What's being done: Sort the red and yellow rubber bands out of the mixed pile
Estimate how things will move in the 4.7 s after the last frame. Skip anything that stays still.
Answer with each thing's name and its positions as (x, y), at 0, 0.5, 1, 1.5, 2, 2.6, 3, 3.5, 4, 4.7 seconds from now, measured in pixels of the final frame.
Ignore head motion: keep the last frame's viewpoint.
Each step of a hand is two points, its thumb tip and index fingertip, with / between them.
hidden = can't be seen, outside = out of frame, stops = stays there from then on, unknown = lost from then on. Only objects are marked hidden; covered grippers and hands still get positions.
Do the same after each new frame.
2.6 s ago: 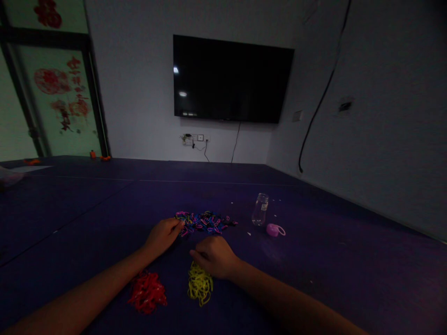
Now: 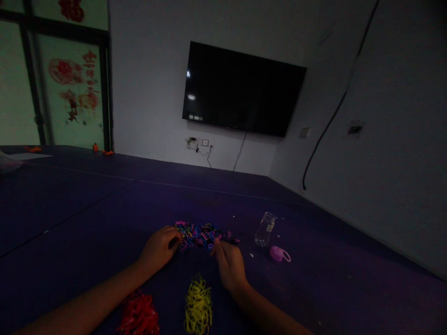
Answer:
left hand: (177, 241)/(181, 246) (169, 235)/(175, 239) (182, 241)/(187, 242) (181, 241)/(188, 242) (180, 238)/(189, 239) (184, 248)/(192, 250) (182, 249)/(194, 248) (184, 250)/(197, 247) stops
right hand: (216, 238)/(212, 258) (202, 260)/(209, 279) (198, 267)/(207, 283) (197, 265)/(206, 281) (198, 261)/(206, 278) (201, 253)/(195, 257) (196, 263)/(189, 253) (196, 263)/(190, 251) (195, 263)/(191, 250) (197, 262)/(192, 244)

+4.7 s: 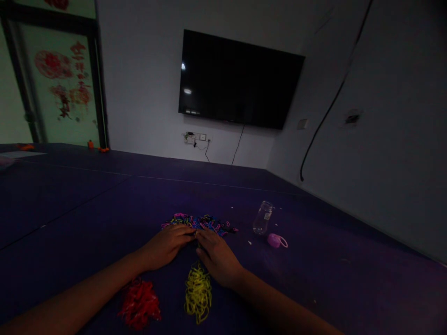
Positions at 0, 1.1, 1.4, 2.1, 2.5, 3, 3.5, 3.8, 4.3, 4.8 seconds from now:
yellow rubber band: (196, 239) (199, 248) (198, 244) (198, 243) (198, 241) (197, 246) (199, 259) (194, 268) hidden hidden
left hand: (183, 243)/(198, 241) (183, 243)/(194, 245) (186, 247)/(193, 253) (182, 236)/(188, 237) (169, 223)/(174, 223) (171, 227)/(178, 226) (170, 228)/(176, 229) (170, 228)/(175, 229) (169, 224)/(174, 225) unknown
right hand: (198, 252)/(192, 236) (202, 252)/(197, 257) (202, 249)/(195, 251) (201, 251)/(195, 255) (201, 250)/(195, 253) (200, 247)/(196, 257) (202, 258)/(201, 271) (198, 271)/(198, 279) (201, 253)/(199, 263) (195, 268)/(188, 276)

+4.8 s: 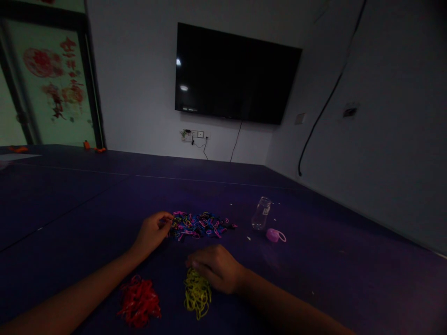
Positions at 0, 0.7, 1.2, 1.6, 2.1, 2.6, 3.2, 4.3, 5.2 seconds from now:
right hand: (194, 265)/(188, 274) (195, 260)/(192, 267) (195, 260)/(191, 266) (195, 260)/(191, 265) (195, 260)/(192, 266) (195, 260)/(194, 268) (195, 256)/(186, 255) (194, 255)/(185, 240) (195, 252)/(184, 246)

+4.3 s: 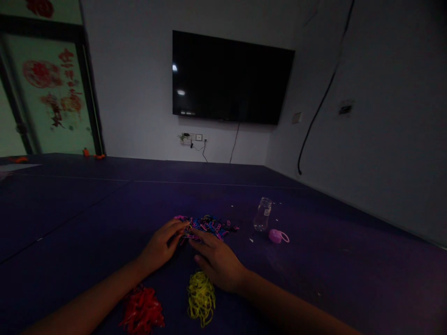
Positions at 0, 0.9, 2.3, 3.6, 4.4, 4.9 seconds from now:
left hand: (179, 234)/(190, 225) (180, 232)/(185, 219) (166, 231)/(174, 224) (184, 238)/(193, 233) (170, 230)/(178, 229) (174, 233)/(181, 232)
right hand: (197, 260)/(187, 244) (198, 256)/(186, 250) (200, 262)/(210, 279) (195, 259)/(185, 243) (201, 264)/(208, 279) (200, 264)/(208, 278)

